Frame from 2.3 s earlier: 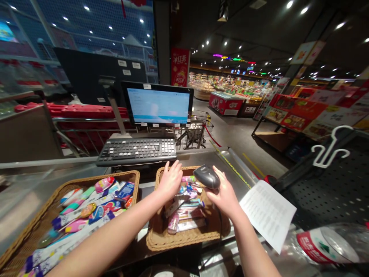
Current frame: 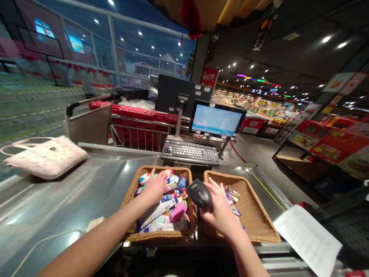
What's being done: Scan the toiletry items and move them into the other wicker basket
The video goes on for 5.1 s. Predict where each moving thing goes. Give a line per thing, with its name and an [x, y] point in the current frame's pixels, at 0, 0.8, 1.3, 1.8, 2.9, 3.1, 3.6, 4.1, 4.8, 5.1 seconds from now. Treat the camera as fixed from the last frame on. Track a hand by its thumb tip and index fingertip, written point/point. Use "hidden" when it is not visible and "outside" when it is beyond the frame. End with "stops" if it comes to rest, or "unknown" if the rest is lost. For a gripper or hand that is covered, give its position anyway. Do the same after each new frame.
black barcode scanner: [199, 195] [251, 195] [267, 196] [265, 196] [240, 186] [229, 182] [209, 185] [200, 188] [192, 194] [187, 196]
white and purple toothbrush pack: [224, 201] [224, 201] [224, 201] hidden [208, 165] [200, 163] [185, 163] [177, 164] [163, 173] [150, 190]
left hand: [163, 191]/[165, 188] [210, 196]/[207, 195] [232, 202]/[232, 204] unknown
right hand: [206, 209]/[197, 189] [251, 207]/[251, 191] [268, 207]/[267, 192] [269, 209]/[267, 191] [244, 199]/[239, 182] [234, 196]/[227, 179] [217, 200]/[208, 179] [208, 203]/[198, 185] [200, 210]/[189, 189] [195, 212]/[185, 192]

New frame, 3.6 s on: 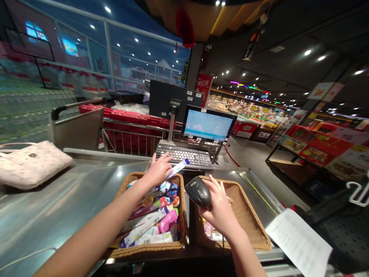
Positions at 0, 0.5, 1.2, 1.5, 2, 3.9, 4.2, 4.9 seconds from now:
black barcode scanner: [198, 192] [189, 196] [180, 203] [175, 205] [175, 207] [252, 203] [252, 202] [245, 192]
white and purple toothbrush pack: [176, 169] [166, 171] [150, 180] [135, 200] [122, 219] [139, 200] stops
small pink blister pack: [208, 229] [208, 229] [208, 229] [208, 229] [208, 229] [208, 229] [210, 215] [216, 181]
left hand: [172, 170]/[171, 174] [162, 171]/[161, 176] [147, 180]/[147, 185] [136, 194]/[138, 199] [132, 198]/[131, 201] [206, 229]/[213, 227] unknown
right hand: [206, 207]/[198, 186] [196, 212]/[187, 192] [188, 219]/[178, 197] [183, 222]/[173, 201] [182, 224]/[173, 204] [256, 218]/[250, 198] [257, 218]/[251, 198] [246, 205]/[246, 186]

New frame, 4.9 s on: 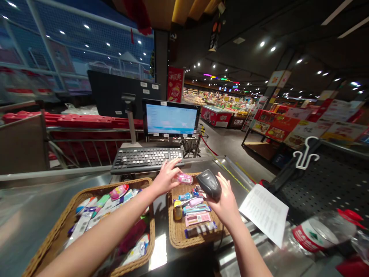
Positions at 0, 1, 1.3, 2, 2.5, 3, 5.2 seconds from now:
black barcode scanner: [209, 185] [149, 195] [142, 198] [137, 201] [130, 206] [154, 202] [223, 186]
small pink blister pack: [184, 178] [124, 166] [120, 168] [115, 181] [112, 197] [111, 199] [109, 205]
left hand: [180, 182]/[181, 176] [115, 173]/[119, 167] [109, 174]/[113, 170] [103, 189]/[105, 184] [102, 205]/[101, 203] [105, 204]/[108, 191] unknown
right hand: [210, 197]/[209, 178] [156, 209]/[148, 189] [149, 212]/[140, 193] [144, 217]/[136, 199] [137, 222]/[129, 203] [156, 216]/[153, 198] [223, 196]/[224, 182]

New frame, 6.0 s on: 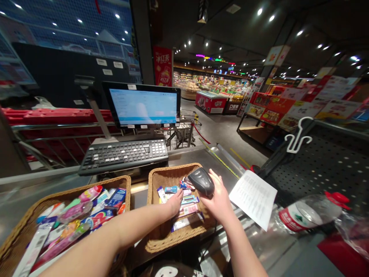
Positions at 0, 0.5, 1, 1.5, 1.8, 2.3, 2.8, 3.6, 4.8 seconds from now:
black barcode scanner: [201, 181] [206, 180] [194, 181] [159, 192] [125, 205] [77, 231] [91, 228] [120, 222] [209, 181]
white and purple toothbrush pack: hidden [181, 183] [160, 165] [112, 169] [79, 178] [23, 197] [60, 204] [85, 226] [85, 226]
right hand: [202, 194]/[203, 177] [206, 192]/[206, 176] [195, 193]/[194, 176] [165, 205]/[157, 187] [136, 221]/[124, 198] [91, 246]/[75, 222] [98, 248]/[89, 224] [124, 237]/[119, 216] [208, 193]/[210, 176]

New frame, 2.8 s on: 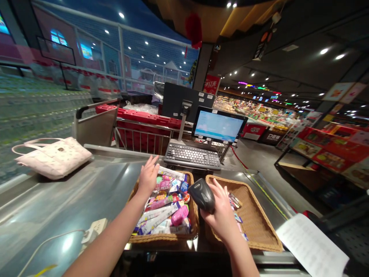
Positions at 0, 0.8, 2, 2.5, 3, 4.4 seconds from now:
black barcode scanner: [202, 195] [212, 199] [275, 199] [274, 196] [272, 197] [248, 182]
white and purple toothbrush pack: [172, 174] [172, 195] stops
teal toothbrush pack: [226, 215] [226, 215] [226, 215] [226, 215] hidden [222, 168]
left hand: [158, 165]/[163, 167] [167, 183]/[169, 182] [223, 210]/[227, 208] [217, 220]/[222, 217] unknown
right hand: [206, 208]/[201, 191] [215, 211]/[212, 195] [274, 209]/[276, 195] [274, 206]/[275, 193] [274, 207]/[274, 194] [251, 193]/[247, 180]

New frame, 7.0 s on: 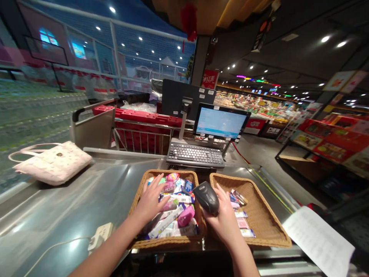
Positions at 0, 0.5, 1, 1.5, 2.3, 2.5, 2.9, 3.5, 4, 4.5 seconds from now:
black barcode scanner: [206, 198] [263, 202] [284, 202] [288, 200] [285, 200] [283, 200] [276, 193] [243, 179] [223, 182] [215, 183]
flat pink toothbrush pack: [242, 223] [242, 223] [242, 223] [241, 218] [246, 205] [247, 198] [242, 178] [214, 157] [195, 153] [189, 156]
left hand: [168, 195]/[168, 186] [212, 193]/[212, 186] [233, 223]/[234, 218] [230, 227]/[237, 220] [241, 206]/[242, 201] [243, 201]/[242, 196] [233, 180]/[235, 174] [205, 160]/[207, 154] [187, 158]/[188, 153] [181, 159]/[182, 154]
right hand: [208, 209]/[205, 193] [261, 213]/[266, 198] [282, 212]/[286, 199] [287, 209]/[291, 195] [285, 210]/[288, 197] [283, 210]/[285, 196] [275, 203]/[277, 187] [247, 191]/[241, 175] [231, 194]/[221, 179] [223, 196]/[213, 180]

